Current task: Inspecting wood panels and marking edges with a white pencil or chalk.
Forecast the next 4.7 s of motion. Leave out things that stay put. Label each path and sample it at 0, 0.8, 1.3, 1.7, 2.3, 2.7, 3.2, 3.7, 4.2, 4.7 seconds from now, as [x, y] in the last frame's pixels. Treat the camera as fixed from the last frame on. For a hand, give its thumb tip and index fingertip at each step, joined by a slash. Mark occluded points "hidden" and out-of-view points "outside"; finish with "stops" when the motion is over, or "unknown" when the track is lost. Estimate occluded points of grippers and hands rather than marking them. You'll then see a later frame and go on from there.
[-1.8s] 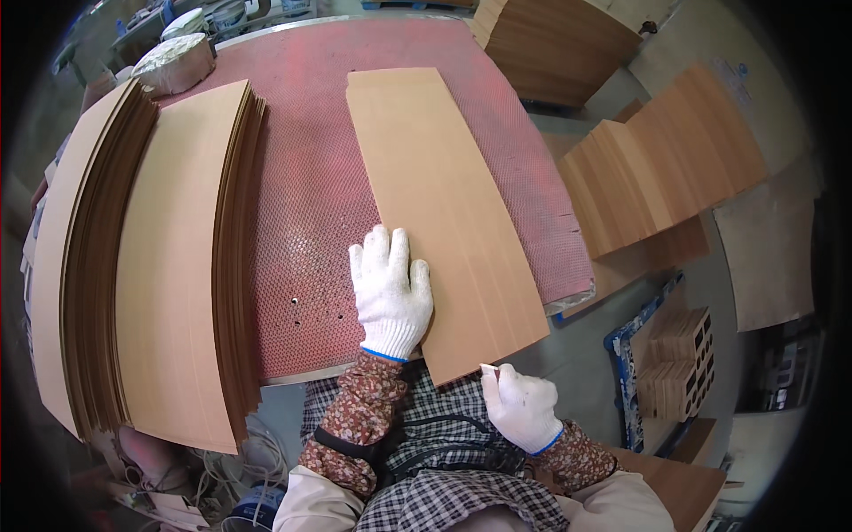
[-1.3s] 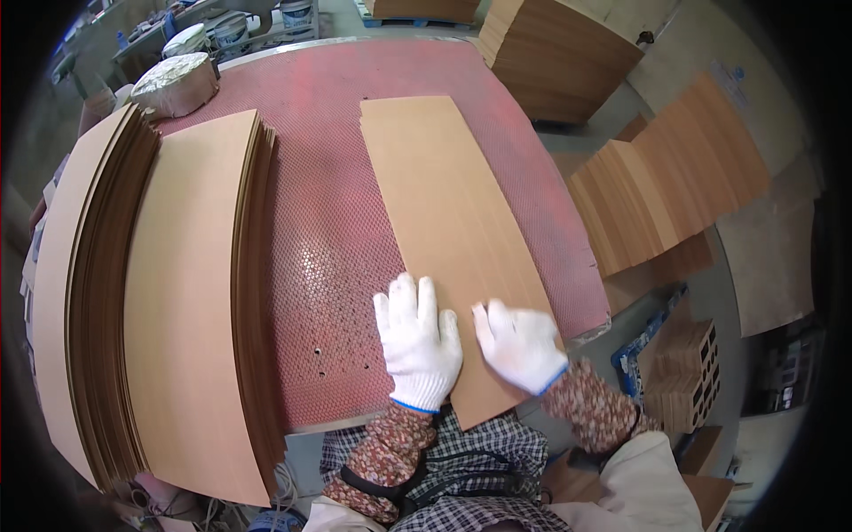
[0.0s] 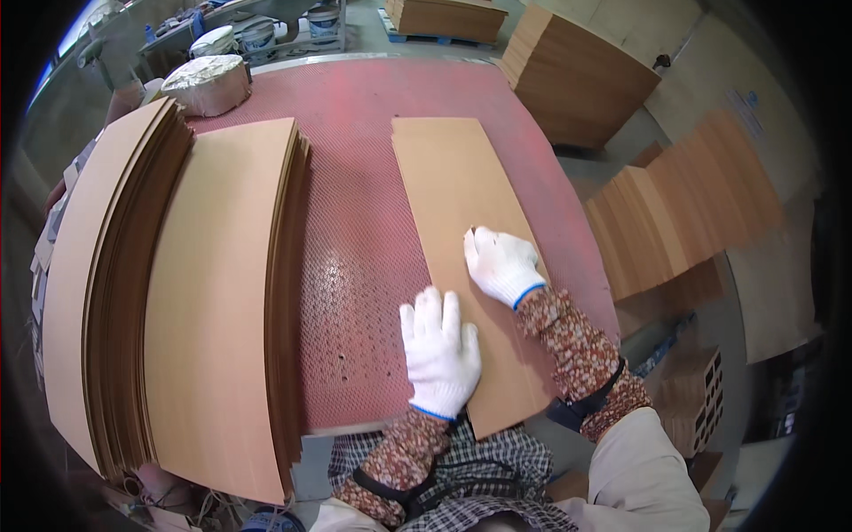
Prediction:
small folded white sandpaper piece: [471, 231] [508, 426] [499, 401] [451, 216] [449, 204] [448, 197] [497, 386] [555, 381] [549, 372] [548, 368]
left hand: [464, 328]/[449, 297] [454, 320]/[447, 291] [453, 325]/[445, 296] [458, 334]/[449, 300] [467, 344]/[454, 305] [459, 331]/[453, 297] [454, 321]/[451, 295] [450, 329]/[446, 306] [457, 403]/[425, 363] [455, 377]/[440, 366]
right hand: [470, 237]/[481, 248] [503, 434]/[518, 446] [495, 408]/[510, 419] [450, 225]/[460, 235] [418, 138]/[427, 141] [444, 205]/[456, 212] [492, 396]/[509, 405] [552, 386]/[561, 392] [545, 378]/[553, 385] [544, 379]/[543, 369]

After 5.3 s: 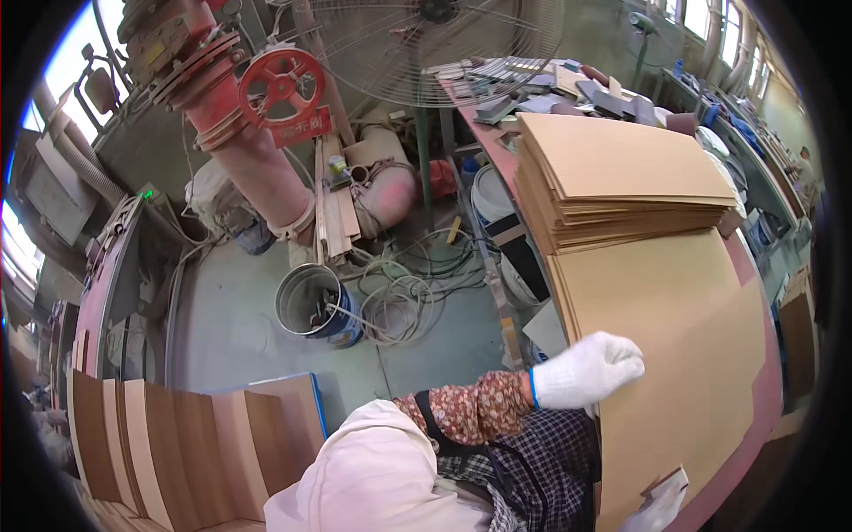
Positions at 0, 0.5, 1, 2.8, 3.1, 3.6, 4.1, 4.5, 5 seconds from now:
small folded white sandpaper piece: [670, 481] [665, 404] [694, 363] [684, 322] hidden hidden hidden hidden hidden
thin light-brown wood panel: [682, 366] [650, 304] [613, 293] [613, 293] [613, 293] hidden hidden hidden hidden
black board with tape and sanding block: [518, 255] [518, 255] [518, 255] [552, 330] [561, 345] stops
left hand: [640, 370]/[638, 373] [579, 304]/[564, 281] [579, 279]/[557, 268] [536, 364]/[538, 362] [547, 336]/[536, 345] [542, 267]/[536, 251] [540, 260]/[535, 251] [543, 272]/[530, 254] [542, 265]/[532, 254]
right hand: [656, 490]/[675, 479] [664, 408]/[669, 397] [690, 364]/[696, 361] [682, 324]/[681, 334] [684, 330]/[688, 340] [707, 408]/[714, 391] [704, 419]/[717, 406] [706, 422]/[723, 414] [724, 458]/[733, 454]

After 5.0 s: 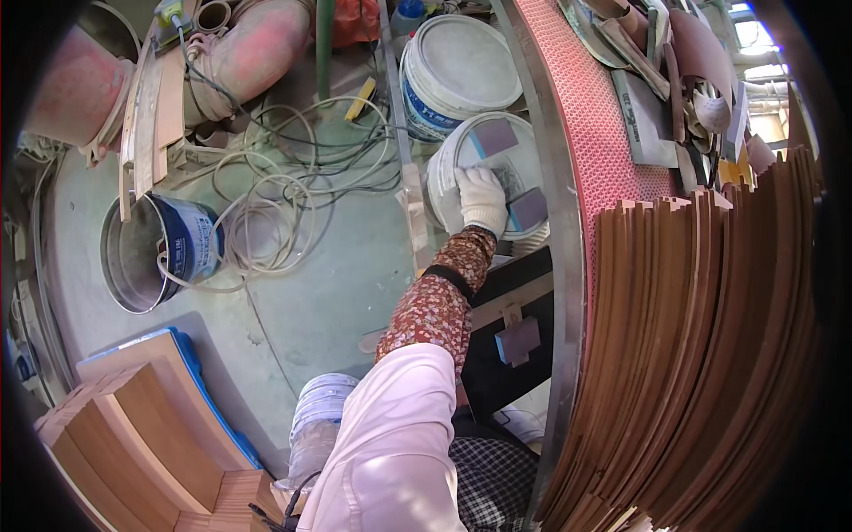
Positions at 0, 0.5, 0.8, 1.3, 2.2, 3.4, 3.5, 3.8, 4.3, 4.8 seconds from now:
left hand: [492, 192]/[480, 169] [488, 193]/[480, 167] [481, 195]/[480, 167] [488, 212]/[483, 165] [491, 217]/[480, 166] [494, 213]/[480, 166] [495, 213]/[479, 166] [494, 215]/[478, 164] [495, 213]/[479, 164] [506, 187]/[505, 163]
right hand: [627, 521]/[634, 520] [634, 523]/[653, 526] [630, 518]/[644, 516] [632, 521]/[640, 518] [638, 517]/[649, 515] [539, 528]/[553, 525] [540, 528]/[554, 524] [551, 528]/[566, 523] [590, 523]/[605, 516] [612, 518]/[626, 511]

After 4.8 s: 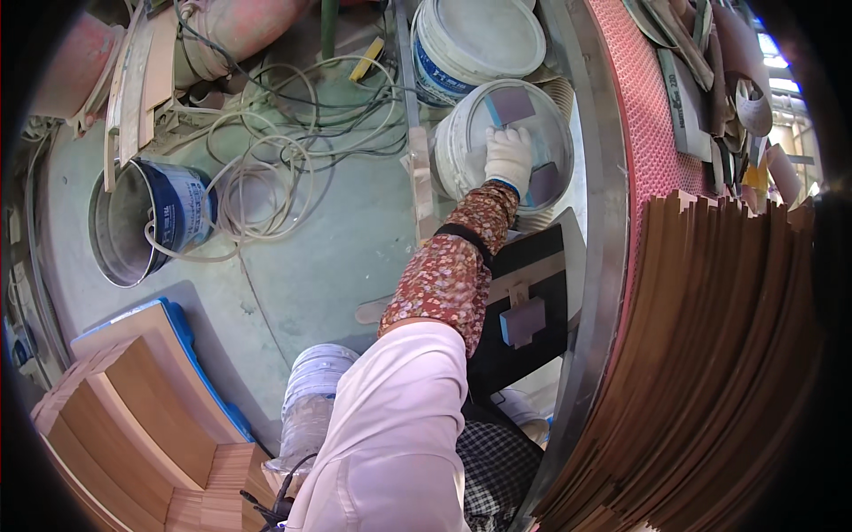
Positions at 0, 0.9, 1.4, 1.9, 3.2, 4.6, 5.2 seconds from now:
black board with tape and sanding block: [516, 311] [516, 311] [512, 311] [515, 287] [513, 140] [514, 137] hidden
left hand: [518, 159]/[518, 133] [476, 248]/[444, 219] [465, 297]/[448, 292] [466, 257]/[467, 252] [453, 115]/[446, 117] [487, 282]/[496, 266] [438, 372]/[451, 340]
right hand: [602, 512]/[616, 506] [617, 513]/[630, 508] [659, 491]/[661, 478] [663, 488]/[661, 474] [654, 496]/[657, 487] [672, 493]/[658, 484] [659, 484]/[659, 477]

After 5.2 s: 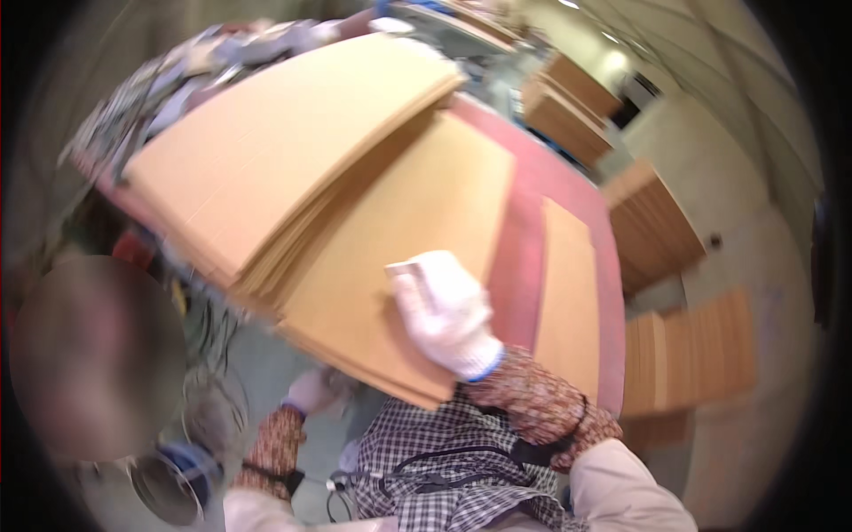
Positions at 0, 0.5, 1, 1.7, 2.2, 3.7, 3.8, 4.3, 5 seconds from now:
small folded white sandpaper piece: [403, 271] [562, 377] [585, 415] [588, 380] [578, 416] [575, 269] [573, 250] [573, 220] [577, 395]
thin light-brown wood panel: [568, 299] [568, 299] [560, 313] [548, 307] [540, 310] stops
left hand: [345, 385]/[337, 365] [497, 435]/[512, 385] [506, 427]/[520, 368] [529, 414]/[546, 361] [533, 316]/[524, 282] [535, 338]/[537, 299] [536, 341]/[537, 301] [539, 344]/[540, 303] [538, 326]/[538, 292]
right hand: [400, 274]/[406, 271] [555, 383]/[555, 368] [589, 414]/[579, 415] [587, 380]/[583, 384] [578, 417]/[576, 420] [574, 272]/[573, 280] [572, 254]/[572, 260] [572, 224]/[570, 229] [576, 398]/[579, 409]

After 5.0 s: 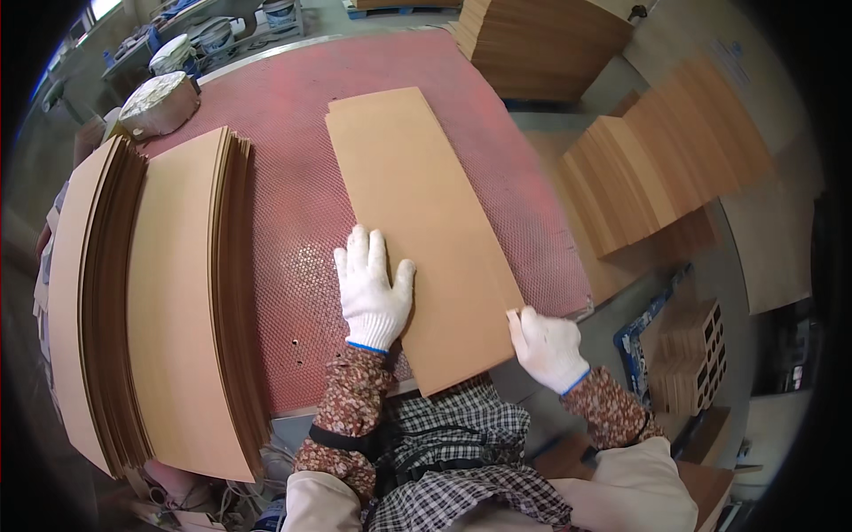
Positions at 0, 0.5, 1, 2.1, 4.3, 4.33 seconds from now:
small folded white sandpaper piece: [514, 314] [510, 359] [510, 359] [400, 96] [444, 224] [439, 209]
left hand: [405, 267]/[375, 232] [399, 263]/[371, 232] [401, 265]/[370, 231] [418, 291]/[384, 243] [412, 265]/[380, 231] [413, 265]/[381, 232]
right hand: [512, 320]/[526, 329] [507, 367]/[521, 376] [510, 370]/[515, 361] [402, 105]/[409, 106] [444, 231]/[459, 237] [438, 216]/[453, 222]

